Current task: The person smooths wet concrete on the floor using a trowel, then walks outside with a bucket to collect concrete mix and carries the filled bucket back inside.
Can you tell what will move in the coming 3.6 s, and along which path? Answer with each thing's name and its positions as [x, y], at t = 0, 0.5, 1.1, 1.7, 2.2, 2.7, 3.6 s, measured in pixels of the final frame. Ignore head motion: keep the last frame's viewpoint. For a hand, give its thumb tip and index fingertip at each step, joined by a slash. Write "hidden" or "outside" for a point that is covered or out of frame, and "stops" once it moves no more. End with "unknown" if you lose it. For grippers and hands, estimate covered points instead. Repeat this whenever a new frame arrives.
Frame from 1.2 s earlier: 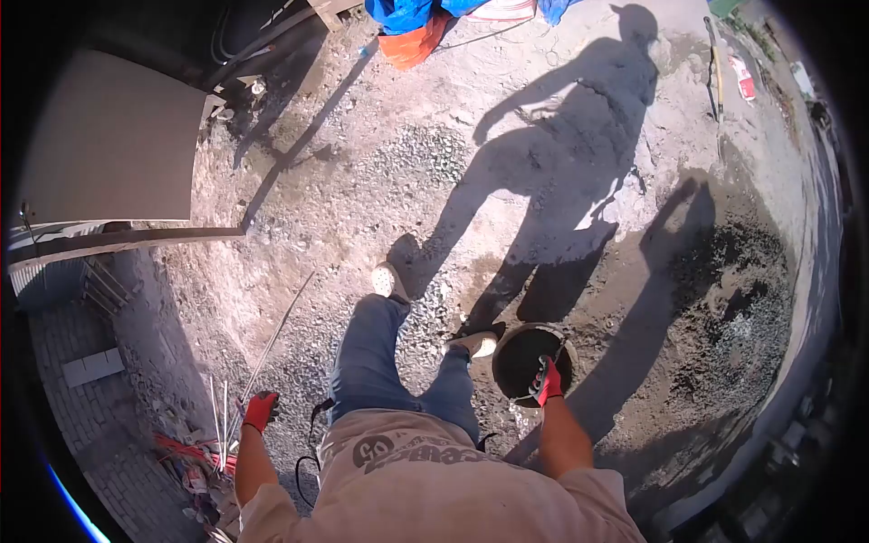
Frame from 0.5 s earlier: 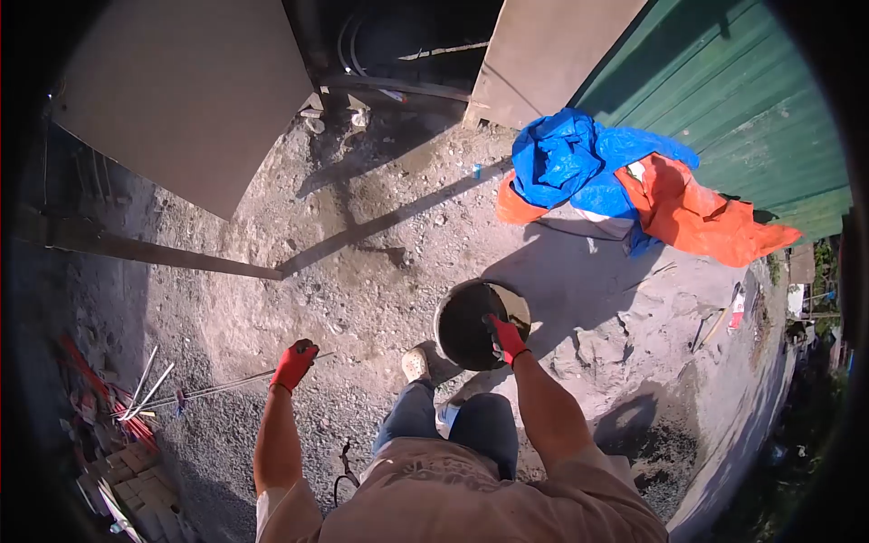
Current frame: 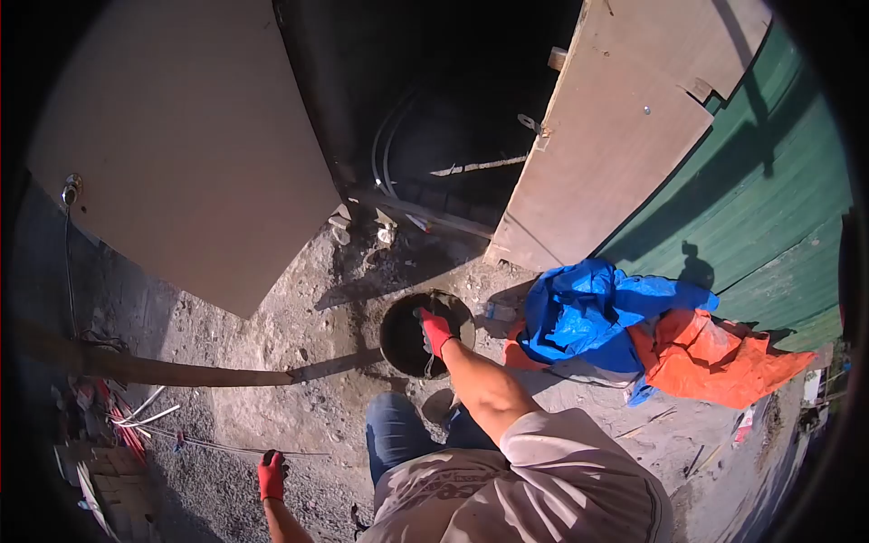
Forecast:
black bucket: [425, 334] [385, 256] [368, 146] [466, 65] [522, 69] [539, 103] [555, 33]
left hand: [277, 453]/[279, 451] [315, 397]/[319, 400] [375, 164]/[374, 171] [425, 54]/[420, 51] [424, 18]/[421, 21] [429, 24]/[422, 28] outside/[481, 1]
right hand: [417, 306]/[415, 322] [379, 237]/[378, 251] [373, 125]/[371, 134] [477, 65]/[473, 68] [543, 66]/[538, 68] [562, 103]/[559, 105] [566, 34]/[564, 35]

